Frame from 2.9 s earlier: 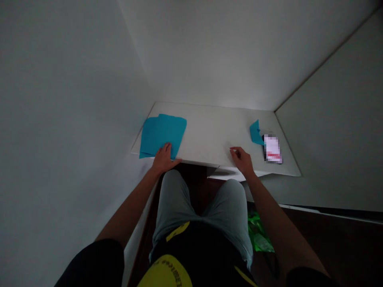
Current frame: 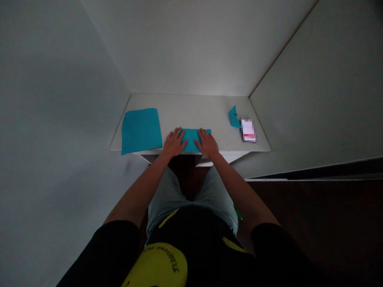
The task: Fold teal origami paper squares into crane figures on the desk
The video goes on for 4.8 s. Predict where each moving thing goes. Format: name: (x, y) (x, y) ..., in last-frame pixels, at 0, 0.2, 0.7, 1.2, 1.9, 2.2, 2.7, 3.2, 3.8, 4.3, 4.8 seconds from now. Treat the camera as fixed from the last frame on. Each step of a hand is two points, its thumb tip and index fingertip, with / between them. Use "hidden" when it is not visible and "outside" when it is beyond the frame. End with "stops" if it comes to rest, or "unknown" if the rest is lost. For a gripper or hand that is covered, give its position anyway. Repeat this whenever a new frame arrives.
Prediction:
teal origami paper: (191, 140) (193, 140) (194, 141) (191, 138) (195, 141) (197, 139) (198, 138) (200, 145) (198, 142) (196, 144) (198, 139)
left hand: (186, 141)/(185, 131) (185, 140)/(182, 130) (185, 141)/(183, 131) (191, 148)/(183, 131) (189, 156)/(188, 136) (189, 144)/(187, 136) (198, 144)/(197, 140) (189, 146)/(198, 148) (200, 154)/(196, 142) (191, 144)/(195, 139) (192, 146)/(195, 142)
right hand: (194, 139)/(198, 131) (202, 142)/(204, 131) (204, 157)/(201, 144) (198, 139)/(201, 132) (200, 145)/(206, 131) (201, 145)/(205, 132) (201, 145)/(204, 136) (207, 142)/(202, 137) (201, 152)/(201, 139) (207, 142)/(209, 130) (193, 152)/(191, 143)

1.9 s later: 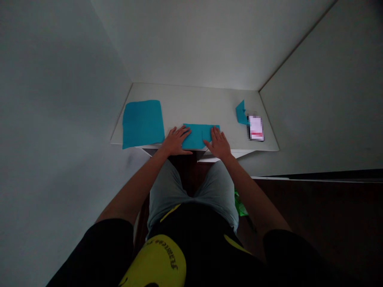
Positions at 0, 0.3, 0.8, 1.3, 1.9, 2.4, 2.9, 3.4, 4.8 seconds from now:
teal origami paper: (199, 136) (201, 135) (202, 133) (204, 141) (201, 138) (200, 140) (202, 134) (197, 139) (190, 137)
left hand: (191, 152)/(191, 131) (193, 140)/(190, 131) (201, 141)/(200, 136) (192, 142)/(202, 144) (203, 151)/(199, 138) (194, 140)/(198, 134) (195, 142)/(199, 137) (183, 149)/(190, 137) (201, 148)/(202, 138)
right hand: (204, 141)/(210, 127) (204, 141)/(209, 128) (205, 141)/(208, 132) (211, 138)/(206, 133) (204, 148)/(205, 135) (212, 138)/(214, 126) (196, 149)/(194, 139) (207, 147)/(208, 137) (201, 144)/(197, 135)

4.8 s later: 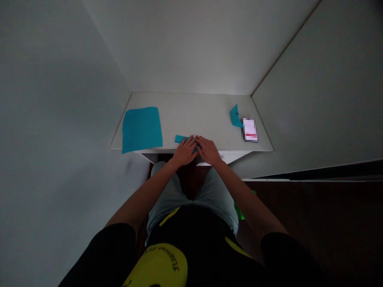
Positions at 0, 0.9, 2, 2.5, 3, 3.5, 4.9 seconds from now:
teal origami paper: (188, 141) (198, 144) (194, 138) stops
left hand: (198, 151)/(199, 142) (188, 145)/(190, 141) (199, 150)/(201, 141) (182, 140)/(176, 134) (181, 142)/(183, 139) (180, 148)/(183, 146) (182, 135)/(180, 134)
right hand: (198, 147)/(195, 139) (207, 147)/(207, 138) (207, 145)/(203, 142) (206, 145)/(202, 141) (202, 149)/(202, 142) (206, 146)/(205, 144) (209, 135)/(210, 135)

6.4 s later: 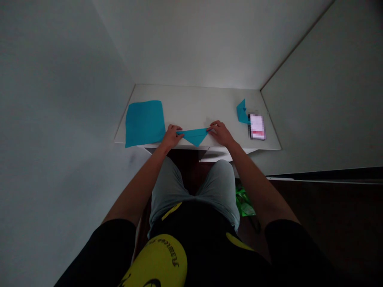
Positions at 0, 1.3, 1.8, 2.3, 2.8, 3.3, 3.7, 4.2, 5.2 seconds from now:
teal origami paper: (195, 136) (200, 134) (197, 124) (196, 132) (196, 134) (197, 136) (197, 139) (196, 140) (202, 131)
left hand: (182, 135)/(182, 131) (187, 128)/(184, 126) (191, 120)/(190, 116) (198, 140)/(199, 138) (199, 141)/(198, 126) (192, 147)/(194, 135) (191, 136)/(191, 136) (191, 138)/(197, 132) (196, 128)/(193, 132)
right hand: (209, 132)/(206, 131) (213, 132)/(213, 130) (203, 131)/(200, 130) (206, 137)/(202, 133) (202, 137)/(200, 135) (202, 145)/(203, 136) (206, 136)/(205, 137) (200, 139)/(196, 132) (211, 131)/(212, 132)

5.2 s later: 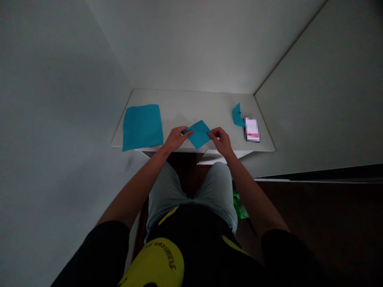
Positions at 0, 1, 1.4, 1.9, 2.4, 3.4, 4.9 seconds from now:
teal origami paper: (199, 134) (196, 143) (199, 143) (200, 136) (201, 137) stops
left hand: (193, 131)/(191, 135) (191, 151)/(195, 140) (194, 150)/(196, 142) (195, 135)/(193, 138) (195, 138)/(195, 141) (192, 139)/(195, 134) (190, 137)/(190, 130)
right hand: (207, 134)/(209, 135) (192, 151)/(195, 136) (202, 151)/(206, 136) (204, 143)/(205, 133) (201, 140)/(201, 134) (203, 138)/(198, 135) (208, 133)/(211, 134)

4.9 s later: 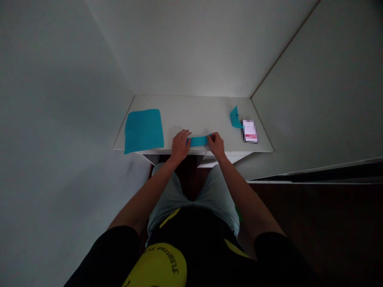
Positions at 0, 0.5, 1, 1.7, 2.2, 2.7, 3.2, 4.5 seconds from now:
teal origami paper: (199, 141) (197, 143) (197, 143) (224, 127) (231, 122) stops
teal origami paper: (144, 131) (144, 131) (144, 131) (144, 131) (144, 131) (143, 129) (187, 145) (196, 144)
left hand: (190, 140)/(190, 133) (199, 152)/(199, 140) (191, 146)/(191, 141) (192, 145)/(188, 135) (193, 145)/(189, 134) (166, 153)/(158, 137) (182, 158)/(189, 156) (177, 135)/(182, 134)
right hand: (207, 135)/(210, 137) (202, 145)/(198, 140) (205, 145)/(205, 137) (232, 138)/(230, 136) (239, 130)/(240, 127) (206, 152)/(207, 141) (197, 156)/(194, 144) (216, 137)/(210, 136)

